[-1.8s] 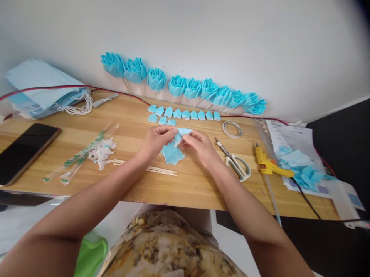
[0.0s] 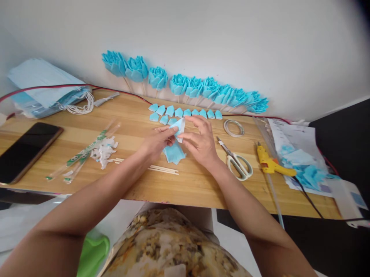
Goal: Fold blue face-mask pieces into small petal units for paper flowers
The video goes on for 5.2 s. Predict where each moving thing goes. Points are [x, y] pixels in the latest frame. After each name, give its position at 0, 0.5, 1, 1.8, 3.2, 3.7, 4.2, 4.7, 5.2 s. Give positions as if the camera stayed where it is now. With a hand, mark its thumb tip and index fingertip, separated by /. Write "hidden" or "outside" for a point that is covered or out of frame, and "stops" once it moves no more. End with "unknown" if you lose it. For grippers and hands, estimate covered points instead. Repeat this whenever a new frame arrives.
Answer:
left hand: [182, 128]/[176, 135] [183, 130]/[178, 136] [184, 132]/[178, 138] [181, 133]/[177, 138] [184, 134]/[179, 138] [185, 138]/[180, 142] [184, 137]/[179, 141] [184, 135]/[180, 138] [185, 132]/[180, 138]
right hand: [182, 138]/[177, 139] [183, 135]/[184, 137] [182, 135]/[185, 136] [187, 132]/[184, 125] [181, 136]/[187, 139] [186, 133]/[186, 129] [186, 134]/[182, 135] [190, 134]/[178, 132] [191, 132]/[179, 131]

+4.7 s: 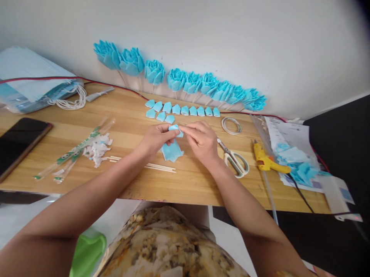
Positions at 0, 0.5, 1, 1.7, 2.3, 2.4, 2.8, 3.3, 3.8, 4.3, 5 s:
left hand: [181, 132]/[177, 135] [182, 129]/[177, 136] [179, 129]/[174, 134] [179, 124]/[175, 134] [181, 132]/[176, 135] [181, 130]/[177, 133] [182, 131]/[176, 134] [176, 128]/[171, 133] [179, 130]/[175, 133] [179, 131]/[175, 135] [182, 134]/[176, 139]
right hand: [188, 131]/[176, 129] [189, 129]/[177, 128] [190, 127]/[185, 117] [184, 132]/[187, 135] [182, 134]/[185, 136] [183, 133]/[186, 136] [182, 133]/[186, 136] [204, 120]/[199, 116] [220, 144]/[219, 144] [223, 142]/[219, 142] [212, 138]/[206, 138]

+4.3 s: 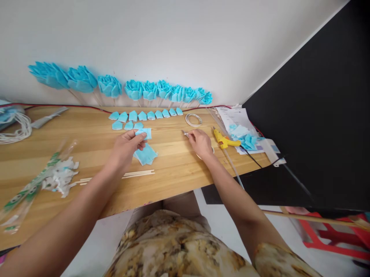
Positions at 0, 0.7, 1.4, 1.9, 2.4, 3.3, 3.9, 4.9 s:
blue face-mask petal piece: [145, 134] [149, 137] [149, 138] [148, 137] [147, 136] [153, 134] [155, 137] [155, 141]
left hand: [147, 135]/[145, 139] [150, 137]/[146, 142] [150, 136]/[146, 141] [151, 136]/[146, 141] [146, 134]/[145, 140] [152, 136]/[149, 140] [153, 135]/[150, 141] [152, 139]/[149, 146]
right hand: [190, 135]/[187, 136] [176, 134]/[171, 135] [156, 136]/[150, 138] [156, 139]/[150, 142] [154, 143]/[146, 141] [156, 136]/[152, 127] [157, 135]/[153, 126] [181, 115]/[177, 109]

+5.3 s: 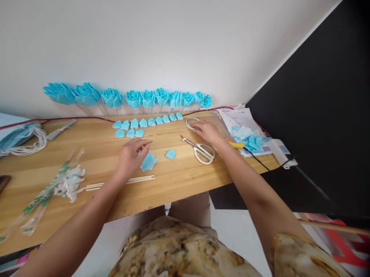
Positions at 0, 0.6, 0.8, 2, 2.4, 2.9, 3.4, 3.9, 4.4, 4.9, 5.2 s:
thin white tape roll: [193, 122] [164, 142] [157, 143] [152, 131] [149, 131] [147, 130] [150, 131] stops
white-handled scissors: [199, 149] [199, 149] [199, 149] [195, 148] [195, 134] [182, 132] [171, 134] stops
left hand: [150, 146]/[153, 145] [153, 145]/[154, 132] [152, 144]/[153, 150] [150, 143]/[148, 151] [147, 141]/[146, 149] [145, 138]/[144, 149] [147, 141]/[146, 148] [149, 141]/[147, 150] stops
right hand: [195, 129]/[192, 128] [168, 137]/[168, 141] [157, 136]/[157, 139] [199, 151]/[196, 145] [190, 143]/[187, 131] [174, 140]/[173, 124] [164, 142]/[166, 126] stops

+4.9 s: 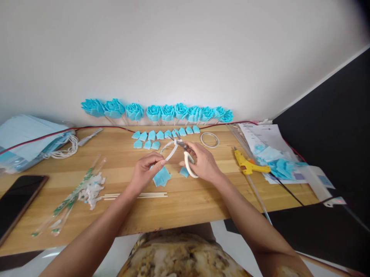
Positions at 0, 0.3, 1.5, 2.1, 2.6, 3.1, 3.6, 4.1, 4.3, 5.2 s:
blue face-mask petal piece: [184, 172] [184, 172] [184, 172] [184, 172] [184, 172] [184, 172] [187, 173] [187, 170] [188, 161] [167, 157]
thin white tape roll: [168, 151] [168, 151] [169, 152] [177, 148] [186, 149] [184, 150] stops
white-handled scissors: [188, 155] [188, 155] [190, 157] [226, 179] [224, 185] [219, 181] stops
left hand: [167, 160]/[163, 170] [166, 160]/[163, 168] [167, 162]/[164, 169] [173, 157]/[171, 161] [189, 149]/[191, 143] [182, 151]/[188, 146] [187, 169]/[185, 172] [185, 173]/[183, 177] [186, 164]/[182, 166] [168, 161]/[164, 167]
right hand: [180, 161]/[181, 144] [179, 161]/[182, 143] [182, 160]/[182, 148] [222, 178]/[215, 163] [221, 176]/[215, 171] [209, 171]/[207, 173] [210, 171]/[207, 174] [215, 167]/[213, 170] [221, 160]/[212, 159] [176, 147]/[172, 143]

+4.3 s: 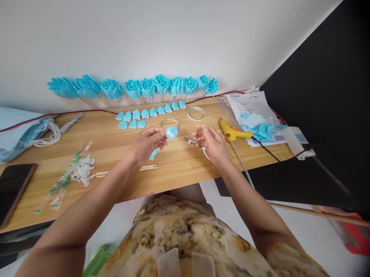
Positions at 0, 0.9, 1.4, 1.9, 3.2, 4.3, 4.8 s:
blue face-mask petal piece: [172, 132] [150, 130] [147, 134] [148, 134] [152, 136] [158, 133] [156, 135]
left hand: [168, 134]/[165, 137] [150, 133]/[148, 140] [149, 135]/[147, 141] [150, 136]/[148, 142] [153, 137]/[150, 141] [112, 192]/[127, 187] [153, 139]/[152, 143]
right hand: [202, 127]/[195, 129] [156, 118]/[152, 115] [156, 127]/[151, 128] [155, 130]/[149, 130] [153, 136]/[150, 124] [158, 125]/[157, 122] [157, 126]/[156, 124]

